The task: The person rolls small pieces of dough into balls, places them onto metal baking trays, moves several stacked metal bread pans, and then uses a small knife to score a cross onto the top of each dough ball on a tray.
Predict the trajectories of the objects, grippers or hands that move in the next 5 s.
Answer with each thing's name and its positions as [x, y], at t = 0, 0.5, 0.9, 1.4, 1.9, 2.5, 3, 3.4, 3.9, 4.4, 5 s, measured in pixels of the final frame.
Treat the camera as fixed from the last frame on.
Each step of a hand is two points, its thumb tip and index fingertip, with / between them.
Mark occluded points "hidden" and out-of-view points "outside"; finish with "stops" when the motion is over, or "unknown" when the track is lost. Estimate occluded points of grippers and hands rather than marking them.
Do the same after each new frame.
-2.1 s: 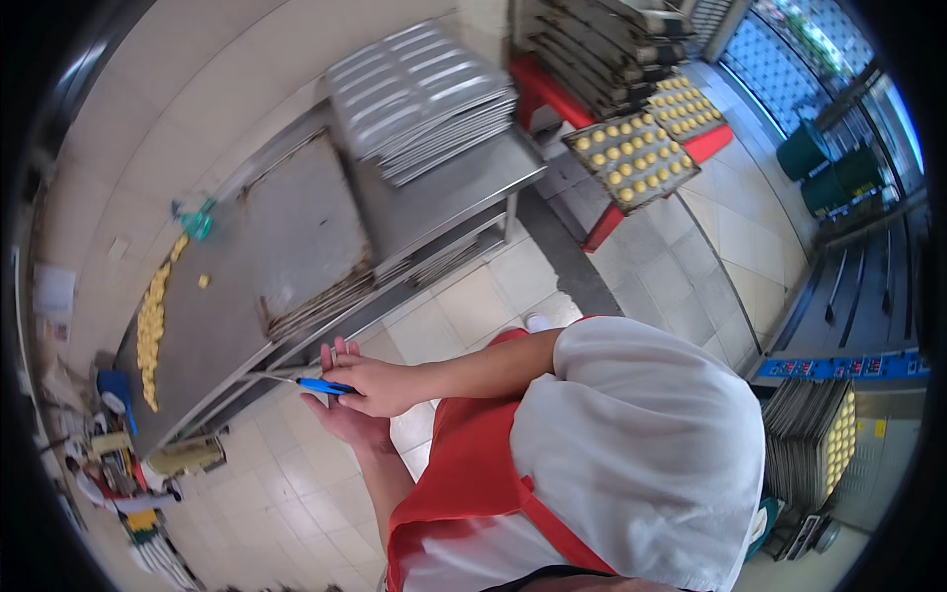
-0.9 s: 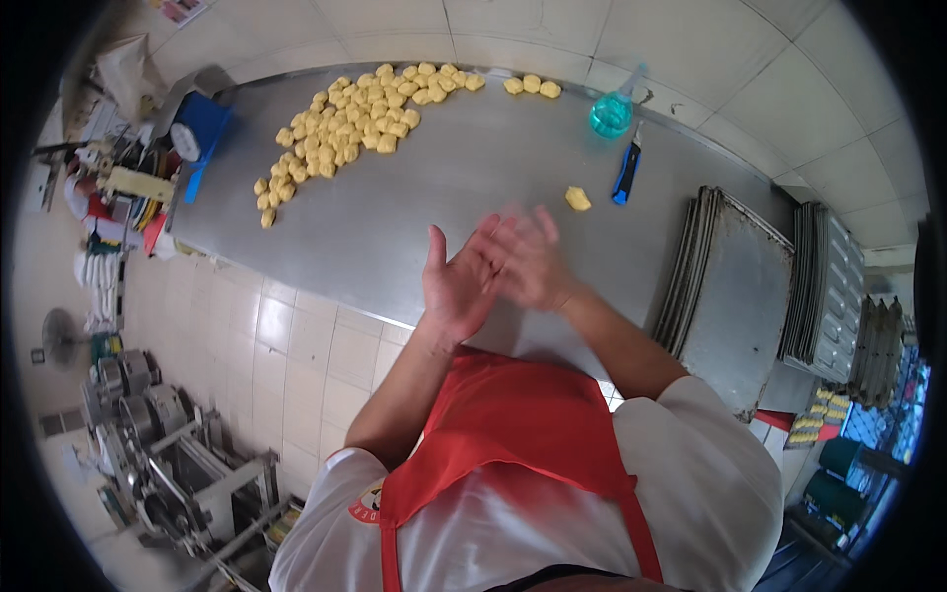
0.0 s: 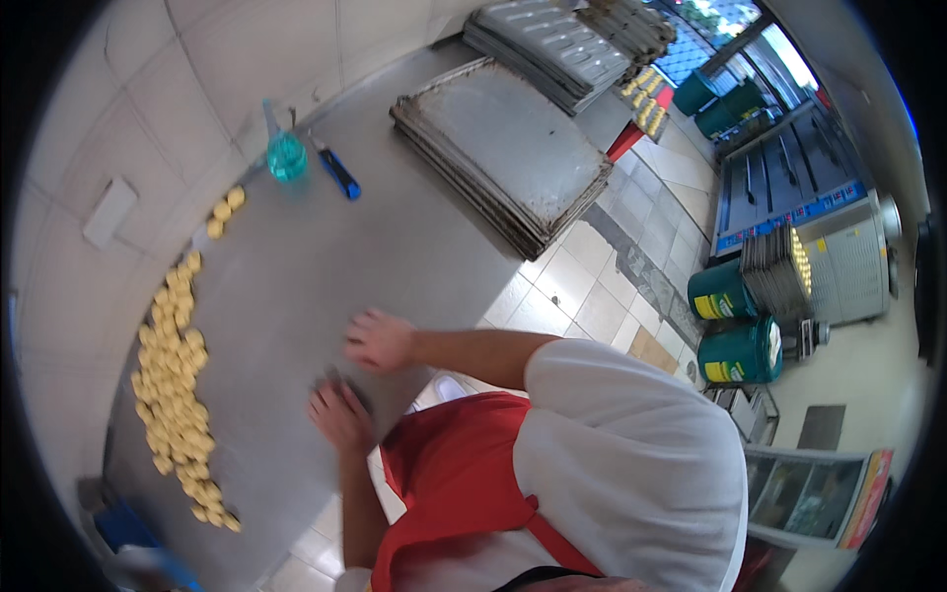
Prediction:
teal spray bottle: [286, 154] [286, 154] [286, 154] [286, 154] [286, 154] [286, 154] [286, 154] [286, 154] [286, 154] [286, 154] [301, 202]
yellow dough ball: [364, 288] [401, 320] [401, 320] [401, 320] [401, 320] [401, 320] [401, 320] [401, 320] hidden hidden [326, 378]
yellow dough ball: hidden [346, 423] hidden hidden hidden hidden hidden [284, 398] [443, 100] stops
yellow dough ball: hidden [344, 407] [372, 362] hidden hidden hidden hidden [370, 360] [467, 92] stops
left hand: [347, 389]/[333, 379] [288, 415]/[316, 399] [280, 455]/[292, 459] [304, 447]/[295, 434] [311, 428]/[303, 421] [277, 404]/[274, 395] [279, 390]/[276, 388] [295, 398]/[274, 390] [450, 108]/[438, 95] [397, 198]/[373, 177] [338, 373]/[319, 373]
right hand: [362, 364]/[354, 354] [350, 414]/[332, 408] [380, 357]/[365, 362] [376, 384]/[363, 379] [379, 404]/[365, 400] [348, 392]/[335, 389] [344, 387]/[333, 383] [373, 371]/[359, 360] [467, 103]/[461, 87] [454, 128]/[446, 105] [250, 195]/[253, 189]

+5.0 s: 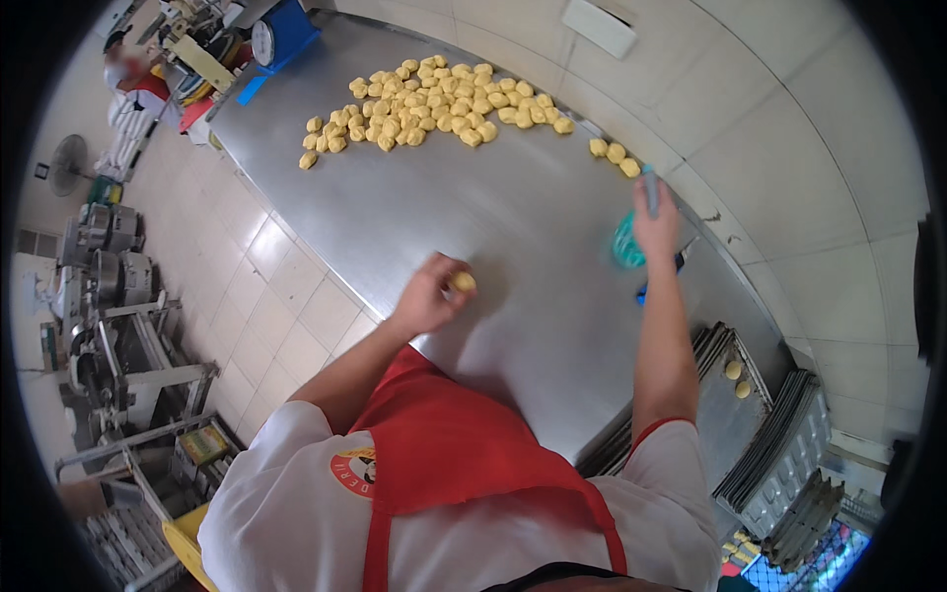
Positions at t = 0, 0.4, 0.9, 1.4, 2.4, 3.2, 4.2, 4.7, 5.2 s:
teal spray bottle: [633, 237] [431, 199] [578, 256] [669, 213] stops
yellow dough ball: [463, 281] [363, 232] [407, 239] [506, 155] hidden hidden hidden [416, 231] [689, 356]
yellow dough ball: [630, 167] [630, 167] [630, 167] [630, 167] hidden hidden hidden hidden [734, 435]
left hand: [468, 291]/[467, 271] [374, 240]/[370, 226] [412, 252]/[412, 232] [511, 164]/[510, 157] [408, 211]/[417, 199] [440, 217]/[454, 206] [430, 223]/[437, 216] [434, 226]/[439, 211] [677, 359]/[689, 341]
right hand: [637, 183]/[642, 182] [393, 148]/[414, 141] [614, 196]/[618, 209] [658, 226]/[684, 234] [522, 315]/[529, 310] [503, 295]/[510, 285] [506, 312]/[514, 306] [503, 315]/[513, 305] [714, 424]/[732, 416]

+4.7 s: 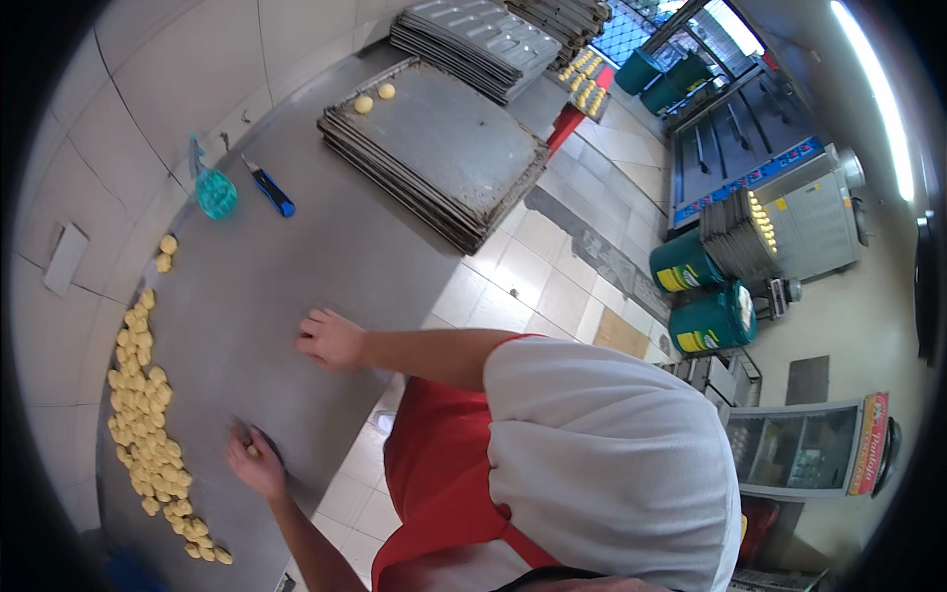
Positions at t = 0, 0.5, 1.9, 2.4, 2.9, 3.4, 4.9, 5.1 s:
yellow dough ball: [253, 450] [333, 154] [404, 77] stops
yellow dough ball: hidden [420, 99] [424, 68] stops
yellow dough ball: [164, 262] [164, 262] [167, 251] [348, 321] hidden hidden hidden hidden
left hand: [247, 432]/[234, 427] [337, 169]/[321, 159] [173, 253]/[162, 247] [287, 434]/[267, 416] [255, 430]/[242, 420] [247, 434]/[236, 424] [275, 392]/[272, 387] [256, 378]/[252, 374]
right hand: [314, 356]/[302, 348] [416, 117]/[409, 99] [441, 227]/[429, 208] [343, 335]/[339, 322] [329, 339]/[314, 329] [335, 330]/[323, 322] [320, 370]/[311, 363] [305, 347]/[297, 340]

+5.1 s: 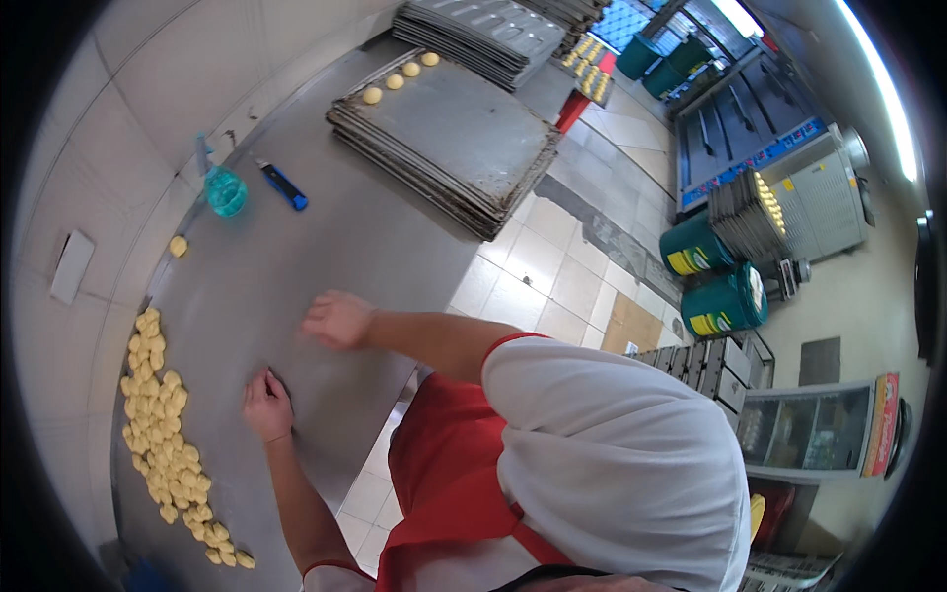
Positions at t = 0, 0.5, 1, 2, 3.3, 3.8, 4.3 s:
yellow dough ball: hidden [381, 189] [410, 99] stops
yellow dough ball: hidden [292, 272] [390, 117] stops
left hand: [275, 376]/[270, 372] [304, 277]/[285, 270] [398, 129]/[384, 114] [261, 354]/[245, 338] [281, 429]/[273, 420] [277, 422]/[267, 411] [262, 414]/[256, 405]
right hand: [323, 342]/[315, 335] [384, 206]/[373, 193] [417, 116]/[407, 102] [283, 333]/[270, 318] [352, 351]/[337, 350] [340, 367]/[327, 363] [320, 366]/[314, 362]

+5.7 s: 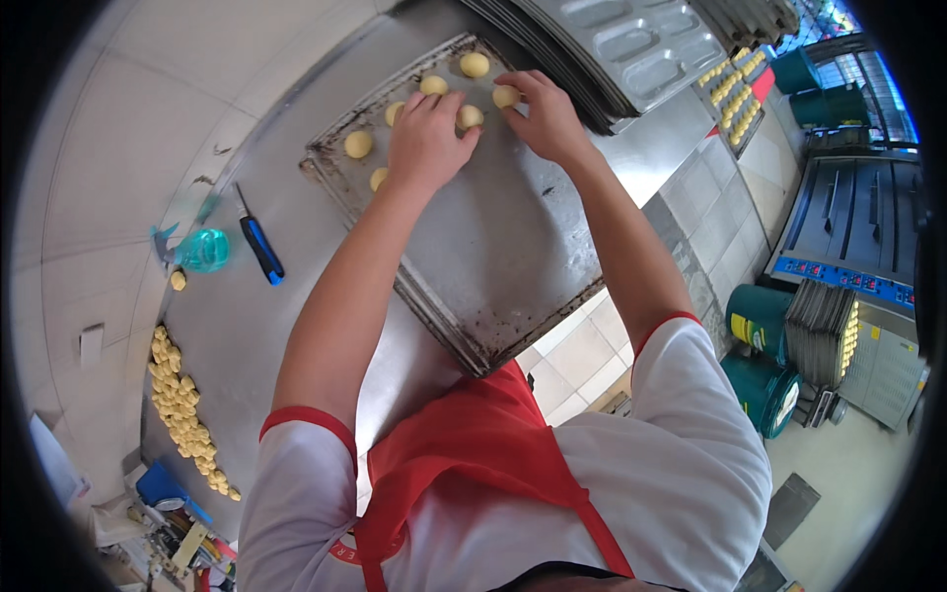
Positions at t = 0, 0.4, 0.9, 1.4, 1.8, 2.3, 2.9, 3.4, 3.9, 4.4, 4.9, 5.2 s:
yellow dough ball: [178, 280] [178, 280] [178, 280] [178, 280] [178, 280] [203, 322] hidden hidden hidden hidden hidden hidden
left hand: [471, 132]/[461, 102] [374, 254]/[341, 221] [283, 432]/[252, 437] [256, 428]/[242, 429] [237, 405]/[219, 394] [209, 423]/[203, 421] [244, 369]/[240, 357] [248, 367]/[244, 354] [258, 371]/[253, 359] [260, 369]/[252, 355] [277, 366]/[276, 358] [274, 364]/[273, 358]
right hand: [509, 112]/[499, 86] [525, 120]/[518, 93] [358, 347]/[340, 340] [275, 456]/[259, 449] [176, 409]/[166, 369] [217, 325]/[211, 319] [322, 367]/[325, 360] [330, 358]/[327, 344] [332, 360]/[330, 348] [331, 364]/[330, 354] [323, 382]/[321, 376] [335, 371]/[334, 365]

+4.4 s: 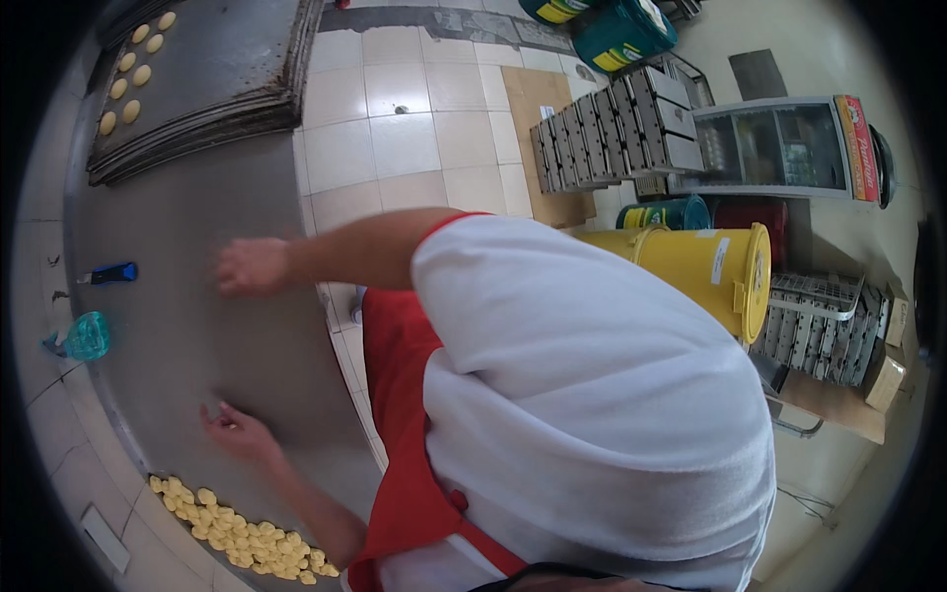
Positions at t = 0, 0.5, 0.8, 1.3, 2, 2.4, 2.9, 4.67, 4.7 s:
yellow dough ball: hidden hidden hidden [223, 400] [161, 117] [155, 95] hidden hidden hidden
stacked metal bread pans: [621, 130] [621, 130] [621, 130] [621, 130] [621, 130] [621, 130] [621, 130] [675, 109] [676, 108]
left hand: [215, 403]/[201, 401] [219, 379]/[214, 376] [216, 382]/[214, 379] [221, 392]/[208, 397] [170, 110]/[148, 119] [165, 104]/[128, 119] outside [671, 106]/[674, 119] [672, 106]/[674, 118]
right hand: [235, 308]/[227, 303] [243, 329]/[235, 325] [241, 306]/[232, 301] [245, 307]/[229, 309] [179, 79]/[158, 77] [247, 34]/[232, 17] [563, 105]/[560, 118] [633, 110]/[629, 110] [633, 109]/[629, 109]

